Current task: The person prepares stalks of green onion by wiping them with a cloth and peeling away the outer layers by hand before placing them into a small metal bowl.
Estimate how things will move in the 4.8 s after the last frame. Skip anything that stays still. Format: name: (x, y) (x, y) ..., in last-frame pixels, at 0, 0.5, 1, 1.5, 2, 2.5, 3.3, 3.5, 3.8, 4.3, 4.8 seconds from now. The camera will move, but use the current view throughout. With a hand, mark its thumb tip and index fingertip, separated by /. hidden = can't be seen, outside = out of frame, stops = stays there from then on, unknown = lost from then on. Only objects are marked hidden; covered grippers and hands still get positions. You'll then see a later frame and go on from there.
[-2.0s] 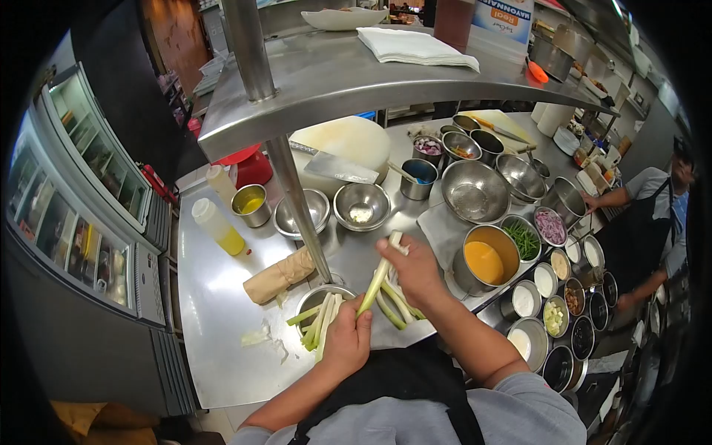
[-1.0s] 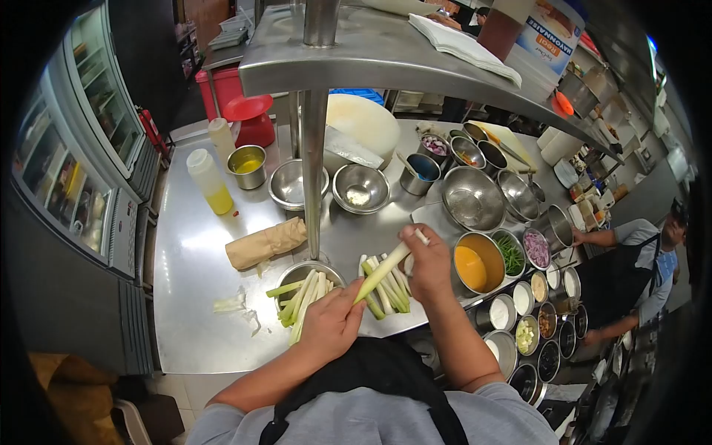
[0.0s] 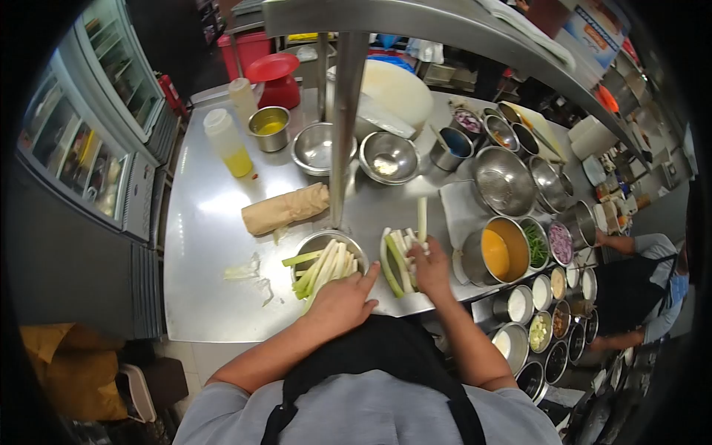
crumpled white paper towel: (424, 249) (425, 252) (397, 261) (399, 263) (377, 257) (419, 233) (436, 224) (407, 225) (261, 272) (269, 271) (256, 274)
green onion stalk: hidden hidden (318, 267) (329, 242) (380, 225) (363, 238) (353, 245) (267, 227) (221, 248) (227, 248) (255, 255)
left hand: (372, 301)/(374, 270) (335, 298)/(325, 296) (324, 315)/(317, 308) (309, 282)/(308, 287) (358, 268)/(361, 282) (345, 281)/(355, 295) (327, 283)/(337, 298) (262, 273)/(273, 283) (236, 281)/(240, 289) (226, 291)/(234, 284) (246, 295)/(234, 281)
right hand: (414, 244)/(416, 236) (421, 251)/(428, 239) (402, 258)/(394, 256) (406, 257)/(396, 252) (365, 251)/(360, 254) (412, 224)/(408, 223) (429, 216)/(431, 213) (401, 215)/(402, 214) (253, 281)/(249, 271) (261, 280)/(260, 277) (238, 276)/(245, 282)

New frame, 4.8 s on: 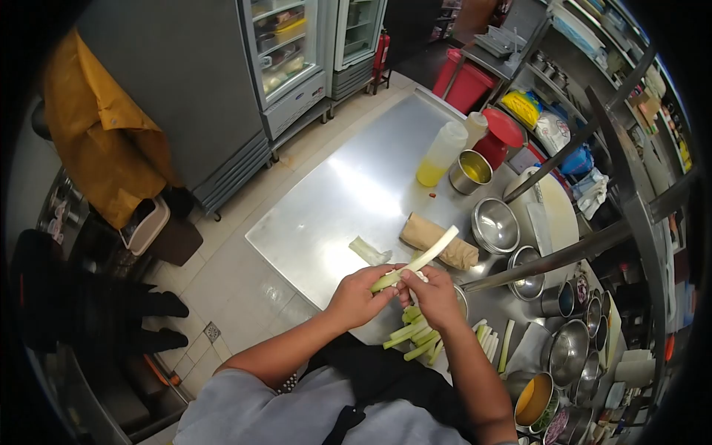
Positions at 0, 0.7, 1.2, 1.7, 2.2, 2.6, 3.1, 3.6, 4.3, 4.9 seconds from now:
crumpled white paper towel: (416, 280) (389, 279) (391, 276) (386, 275) (403, 255) (381, 266) (392, 267) (434, 230) (371, 278) (380, 283)
green onion stalk: (417, 263) (351, 239) (365, 234) (384, 242) (374, 232) (389, 236) (405, 248) (395, 274) (384, 270) (340, 231)
left hand: (388, 285)/(387, 266) (337, 265)/(332, 262) (356, 266)/(353, 263) (376, 282)/(370, 276) (373, 271)/(368, 270) (368, 270)/(378, 273) (384, 283)/(382, 288) (369, 306)/(367, 308) (370, 250)/(374, 262) (341, 202)/(346, 218)
right hand: (402, 270)/(398, 276) (386, 291)/(398, 266) (384, 279)/(386, 268) (389, 278)/(386, 276) (421, 251)/(419, 252) (391, 272)/(390, 267) (390, 265)/(386, 270) (439, 220)/(433, 216) (377, 267)/(370, 277) (377, 284)/(378, 274)

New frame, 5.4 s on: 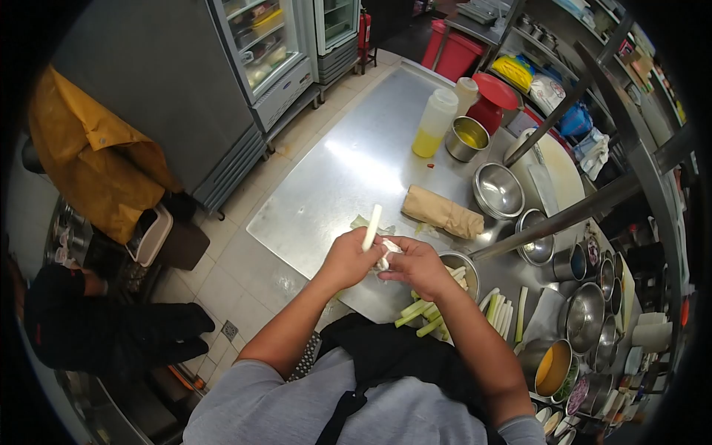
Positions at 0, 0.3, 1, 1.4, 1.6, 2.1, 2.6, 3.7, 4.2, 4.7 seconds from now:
crumpled white paper towel: (387, 253) (383, 247) (410, 238) (386, 257) (426, 271) (476, 315) (511, 330) (467, 308) (546, 299) hidden
green onion stalk: (369, 236) (352, 234) (353, 235) (354, 239) (411, 243) (500, 293) (507, 314) (507, 314) hidden hidden
green onion stalk: hidden hidden hidden hidden hidden hidden (437, 296) (492, 286) (491, 289) (510, 315)
left hand: (384, 248)/(380, 245) (371, 240)/(365, 241) (363, 248)/(356, 247) (364, 218)/(370, 223) (416, 227)/(433, 235) (460, 328)/(478, 303) (415, 321)/(395, 319) (460, 320)/(449, 320) (454, 328)/(441, 328) (440, 299)/(442, 287)
right hand: (387, 255)/(379, 244) (384, 259)/(394, 237) (427, 228)/(423, 221) (400, 256)/(393, 246) (418, 270)/(419, 262) (494, 306)/(487, 310) (506, 332)/(515, 325) (478, 291)/(474, 277) (562, 291)/(556, 279) (500, 334)/(504, 340)

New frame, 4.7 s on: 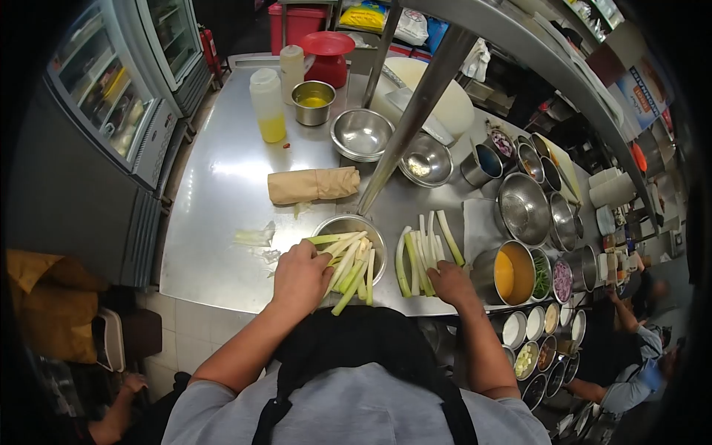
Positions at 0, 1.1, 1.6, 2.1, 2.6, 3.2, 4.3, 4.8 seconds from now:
crumpled white paper towel: hidden (408, 242) (358, 239) (386, 195) (367, 195) (329, 236) (329, 201) (410, 188)
green onion stalk: hidden hidden (350, 219) (339, 236) (340, 256) (288, 212) (298, 253) (352, 256)
left hand: (333, 271)/(329, 258) (326, 266)/(321, 266) (336, 250)/(342, 257) (323, 274)/(330, 280) (323, 279)/(323, 304) (294, 255)/(306, 248) (284, 275)/(297, 283) (308, 281)/(315, 295)
right hand: (429, 270)/(440, 273) (408, 233)/(403, 223) (379, 226)/(360, 220) (392, 180)/(376, 174) (363, 187)/(352, 188) (327, 234)/(335, 219) (307, 198)/(313, 208) (383, 184)/(380, 186)

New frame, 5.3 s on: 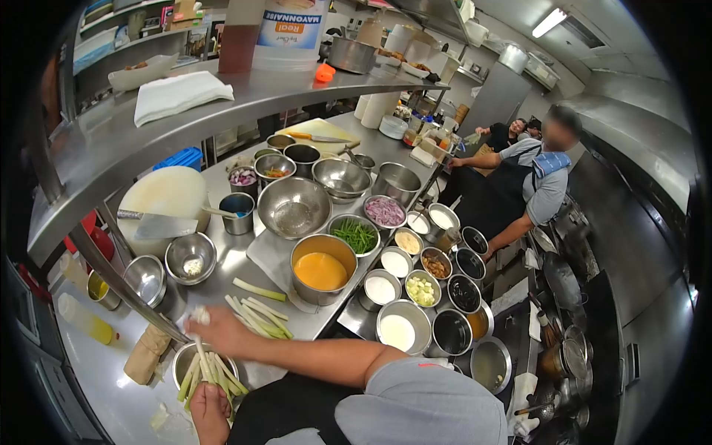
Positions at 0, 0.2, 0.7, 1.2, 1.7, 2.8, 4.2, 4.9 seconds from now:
crumpled white paper towel: (199, 317) (222, 288) (266, 321) (250, 327) (231, 334) (213, 345) (187, 352) (192, 364)
green onion stalk: (202, 359) (192, 353) (249, 315) hidden hidden hidden hidden hidden
green onion stalk: hidden hidden hidden hidden hidden (196, 342) (192, 364) (184, 349)
left hand: (208, 382)/(220, 396) (205, 382)/(219, 395) (208, 386)/(206, 379) (218, 393)/(209, 397) (221, 388)/(210, 391) (200, 366)/(205, 358) (189, 381)/(202, 387) (174, 376)/(183, 364)
right hand: (188, 322)/(193, 326) (203, 295)/(205, 303) (264, 324)/(269, 316) (258, 325)/(262, 313) (233, 340)/(226, 325) (220, 353)/(215, 347) (182, 351)/(182, 355) (187, 365)/(187, 371)

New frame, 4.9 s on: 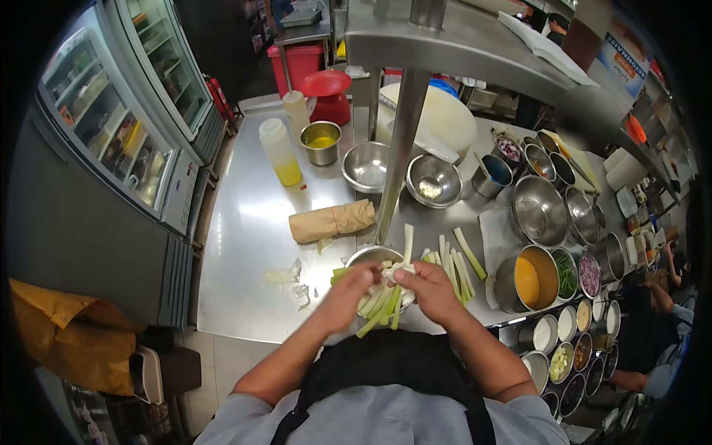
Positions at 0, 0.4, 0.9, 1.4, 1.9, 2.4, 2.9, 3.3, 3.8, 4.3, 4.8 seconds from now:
crumpled white paper towel: (399, 275) (405, 294) (463, 284) (388, 295) (403, 254) (341, 258) (344, 212) (293, 264) (322, 226) (311, 258) hidden
green onion stalk: (405, 258) (391, 270) (460, 269) hidden hidden hidden hidden hidden hidden hidden hidden
green onion stalk: hidden hidden hidden (397, 261) (384, 263) (324, 265) (273, 273) (280, 279) (267, 286) (260, 287) (264, 276)
left hand: (367, 270)/(378, 264) (386, 262)/(391, 258) (363, 312)/(339, 319) (371, 297)/(373, 307) (361, 303)/(360, 303) (307, 303)/(325, 315) (263, 301)/(279, 325) (272, 302)/(292, 321) (267, 309)/(268, 318) (256, 302)/(273, 309) (259, 298)/(270, 293)
right hand: (395, 272)/(385, 276) (404, 297)/(402, 298) (462, 280)/(469, 280) (396, 283)/(389, 289) (395, 244)/(382, 252) (328, 270)/(329, 271) (337, 216)/(339, 217) (286, 273)/(288, 278) (319, 234)/(325, 232) (312, 267)/(316, 250) (319, 263)/(328, 241)

